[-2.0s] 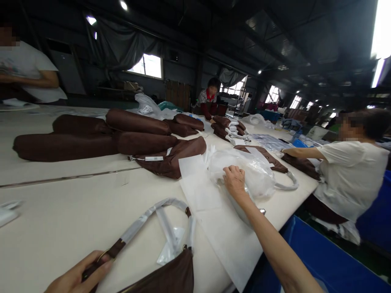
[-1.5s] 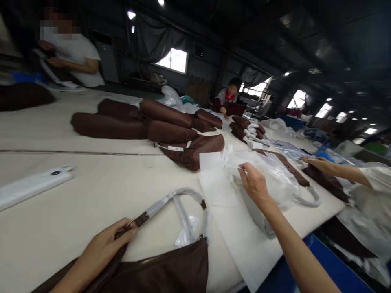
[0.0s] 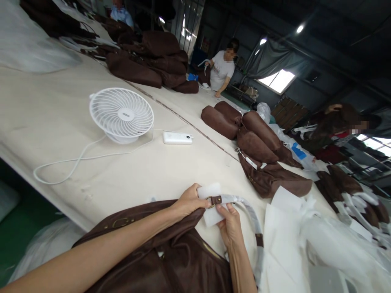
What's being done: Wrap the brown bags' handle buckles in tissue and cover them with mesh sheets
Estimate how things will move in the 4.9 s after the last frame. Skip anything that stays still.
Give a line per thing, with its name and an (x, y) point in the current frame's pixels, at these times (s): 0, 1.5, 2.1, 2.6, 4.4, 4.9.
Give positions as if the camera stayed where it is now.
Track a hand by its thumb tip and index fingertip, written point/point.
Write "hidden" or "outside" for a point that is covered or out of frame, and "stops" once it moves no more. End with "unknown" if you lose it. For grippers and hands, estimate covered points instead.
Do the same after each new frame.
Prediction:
brown shoulder bag: (168, 262) (175, 258) (174, 254) (178, 249) hidden hidden
left hand: (211, 205)/(205, 193) (217, 211)/(212, 205) (215, 208)/(212, 204) (209, 201)/(211, 203) unknown
right hand: (217, 206)/(218, 200) (218, 209)/(226, 207) (220, 211)/(214, 203) (222, 213)/(217, 212) outside outside

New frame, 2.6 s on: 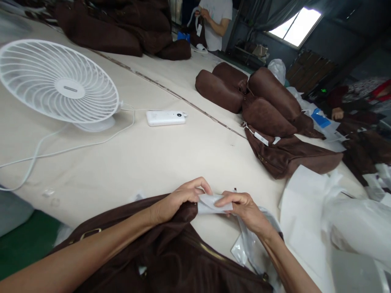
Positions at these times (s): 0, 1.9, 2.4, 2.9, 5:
right hand: (222, 207)/(216, 207) outside outside outside unknown

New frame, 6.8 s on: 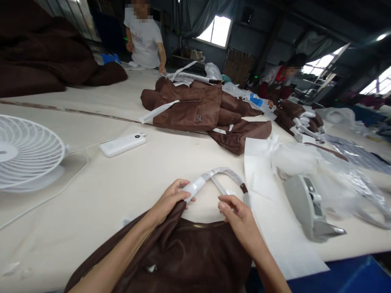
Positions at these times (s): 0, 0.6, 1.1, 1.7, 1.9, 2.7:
brown shoulder bag: (180, 260) (183, 278) (181, 229) (181, 233) (183, 229) (190, 216)
small white tissue piece: (192, 188) (179, 174) (162, 152) stops
left hand: (192, 193)/(190, 186) (185, 184)/(178, 173) (158, 138)/(153, 137) (182, 199)/(188, 188) (160, 219)/(167, 201) (211, 171)/(213, 173)
right hand: (221, 202)/(218, 201) (243, 250)/(247, 255) (246, 175)/(248, 174) (221, 207)/(216, 197) (240, 249)/(235, 222) (231, 187)/(232, 186)

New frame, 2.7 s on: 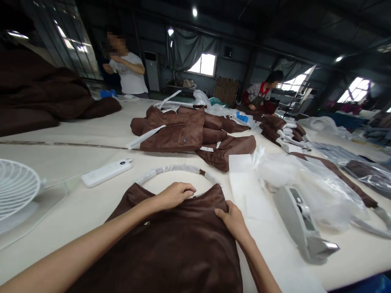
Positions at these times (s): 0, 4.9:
brown shoulder bag: (171, 248) (259, 251)
right hand: (217, 208)/(219, 206) outside

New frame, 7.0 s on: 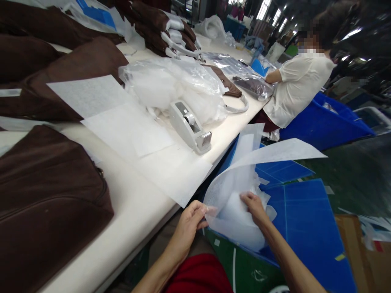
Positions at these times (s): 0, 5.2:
brown shoulder bag: (49, 199) outside

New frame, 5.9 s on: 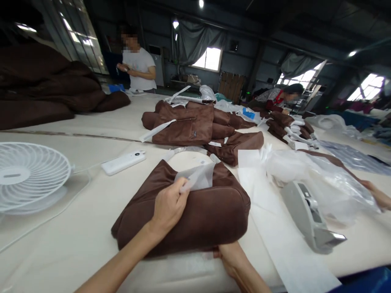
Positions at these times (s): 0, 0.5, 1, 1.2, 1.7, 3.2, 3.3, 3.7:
brown shoulder bag: (186, 210) (189, 211) (192, 207) (189, 209) (187, 207) (199, 209) (195, 207) (196, 209)
long white mesh sheet: (195, 177) (185, 157) (185, 276) (180, 290) stops
left hand: (190, 185)/(188, 194) (149, 187)/(150, 189) (158, 193)/(152, 200) (174, 206)/(167, 195) (188, 227)/(191, 210) (197, 237)/(203, 208) (198, 235)/(202, 207) (117, 229)/(126, 215)
right hand: (209, 227)/(205, 223) (205, 221)/(205, 223) (204, 273)/(210, 275) (232, 229)/(232, 224) (224, 224)/(219, 210) (233, 246)/(212, 245) (222, 234)/(207, 227) (198, 221)/(191, 204)

